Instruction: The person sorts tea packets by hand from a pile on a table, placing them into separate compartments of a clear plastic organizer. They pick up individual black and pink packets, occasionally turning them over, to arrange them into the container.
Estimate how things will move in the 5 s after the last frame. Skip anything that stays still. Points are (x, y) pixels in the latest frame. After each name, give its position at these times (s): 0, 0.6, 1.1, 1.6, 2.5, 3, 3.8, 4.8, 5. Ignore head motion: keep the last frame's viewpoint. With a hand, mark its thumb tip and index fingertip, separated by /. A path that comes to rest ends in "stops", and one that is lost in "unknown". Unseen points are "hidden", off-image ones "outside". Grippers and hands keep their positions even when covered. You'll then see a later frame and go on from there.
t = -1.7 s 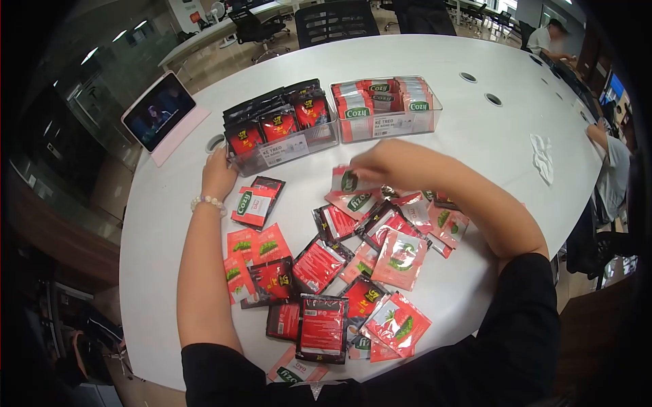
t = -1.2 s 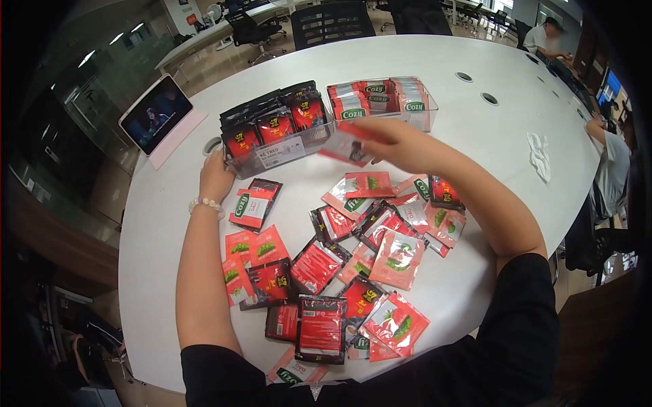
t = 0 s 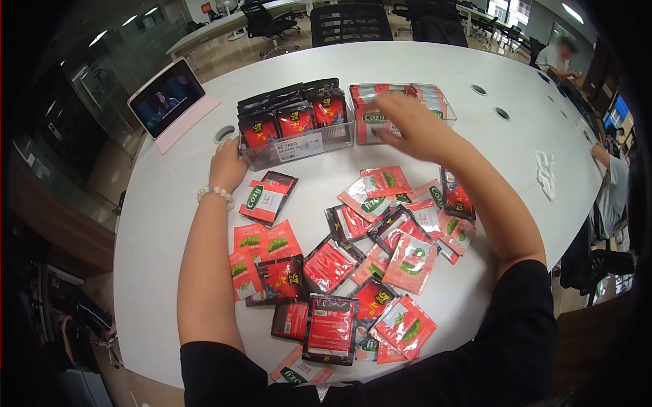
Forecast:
pink Cozy tea packet: (386, 181) (384, 142) (382, 105) (375, 117) (373, 120) (373, 120) hidden hidden hidden
pink Cozy tea packet: hidden (400, 192) (400, 192) (400, 192) (392, 171) (400, 107) (374, 109) (374, 118) (376, 123)
right hand: (383, 140)/(365, 113) (399, 150)/(395, 135) (393, 100)/(384, 94) (382, 118)/(372, 108) (405, 180)/(400, 163) (414, 115)/(412, 95) (391, 113)/(375, 89) (390, 118)/(371, 93) (402, 135)/(387, 117)

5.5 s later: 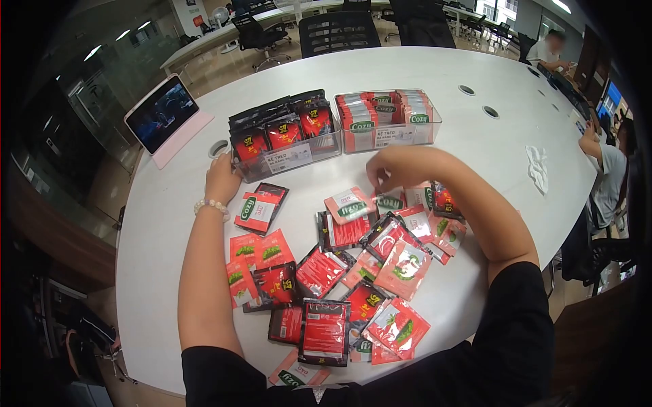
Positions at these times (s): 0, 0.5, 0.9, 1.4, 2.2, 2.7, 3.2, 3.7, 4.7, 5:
pink Cozy tea packet: (389, 200) (376, 116) (378, 112) (358, 121) (360, 128) stops
pink Cozy tea packet: (349, 205) (318, 183) stops
black and red packet: (344, 230) (344, 230) (344, 230) (344, 230) (344, 230) (338, 222) (341, 218) (367, 121) (243, 161) (248, 149)
right hand: (384, 193)/(378, 184) (390, 103)/(385, 95) (391, 114)/(379, 109) (363, 127)/(350, 121) (341, 201)/(327, 182) (355, 233)/(326, 212) (357, 228)/(339, 208) (373, 108)/(373, 109) (239, 158)/(224, 150) (252, 206)/(224, 193)

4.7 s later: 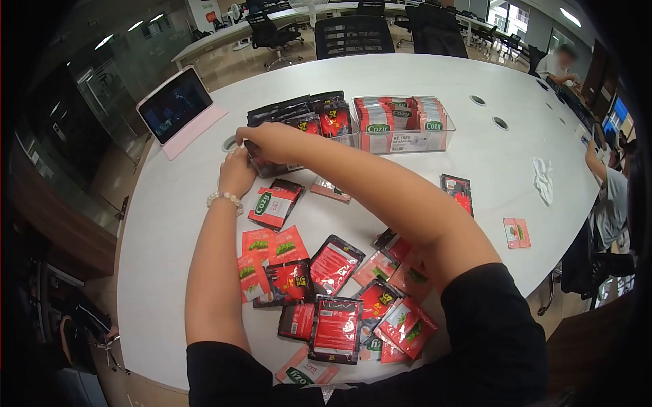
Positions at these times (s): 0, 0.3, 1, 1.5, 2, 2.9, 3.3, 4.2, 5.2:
pink Cozy tea packet: (272, 208) (272, 208) (297, 197) (347, 202) (340, 176) (366, 149) (377, 138) stops
black and red packet: (286, 191) (286, 191) (286, 191) (286, 191) (286, 191) (286, 191) (278, 204) (289, 128) (303, 120)
right hand: (257, 153)/(242, 143) (268, 201)/(241, 187) (309, 203)/(290, 195) (378, 204)/(355, 187) (357, 169)/(351, 156) (340, 184)/(330, 161) (304, 202)/(291, 193) (298, 137)/(286, 121) (317, 120)/(298, 104)

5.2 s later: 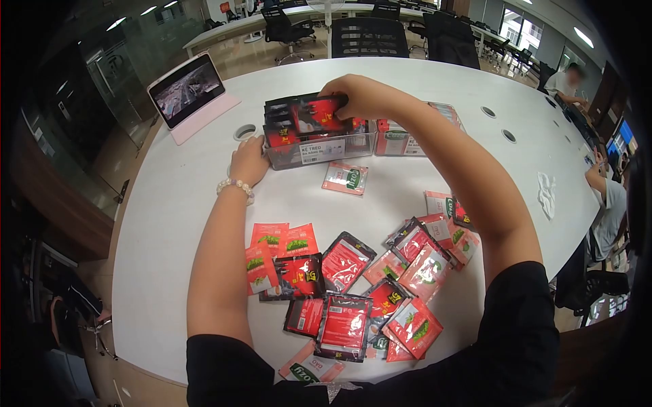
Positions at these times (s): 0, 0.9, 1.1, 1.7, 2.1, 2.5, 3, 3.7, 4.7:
black and red packet: (321, 115) (316, 127) (313, 129) (316, 130) (316, 130) (316, 130) hidden hidden hidden
black and red packet: (300, 276) (300, 276) (300, 276) (293, 280) (305, 227) (342, 90) (317, 129) stops
black and red packet: (345, 261) (345, 261) (345, 261) (345, 261) (345, 261) (345, 261) (345, 261) (340, 205) (389, 174)
right hand: (339, 115)/(320, 98) (319, 127)/(312, 114) (316, 135)/(303, 119) (309, 298)/(269, 269) (325, 240)/(299, 203) (343, 88)/(343, 82) (315, 139)/(309, 120) (373, 202)/(365, 197) (393, 158)/(390, 150)

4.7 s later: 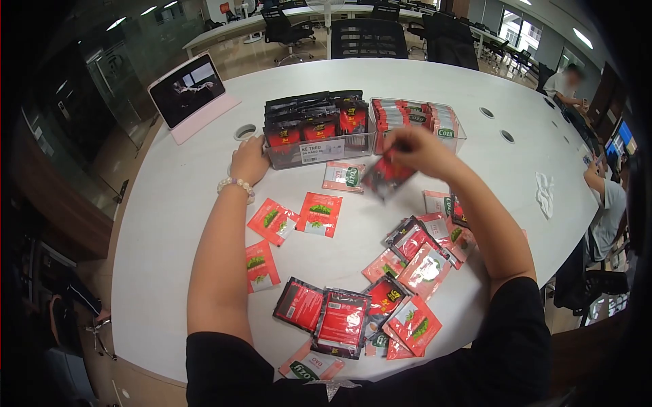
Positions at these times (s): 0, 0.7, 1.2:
black and red packet: (388, 173) (345, 118) (351, 121)
right hand: (392, 158)/(389, 149) (346, 118)/(334, 103) (434, 245)/(415, 207)

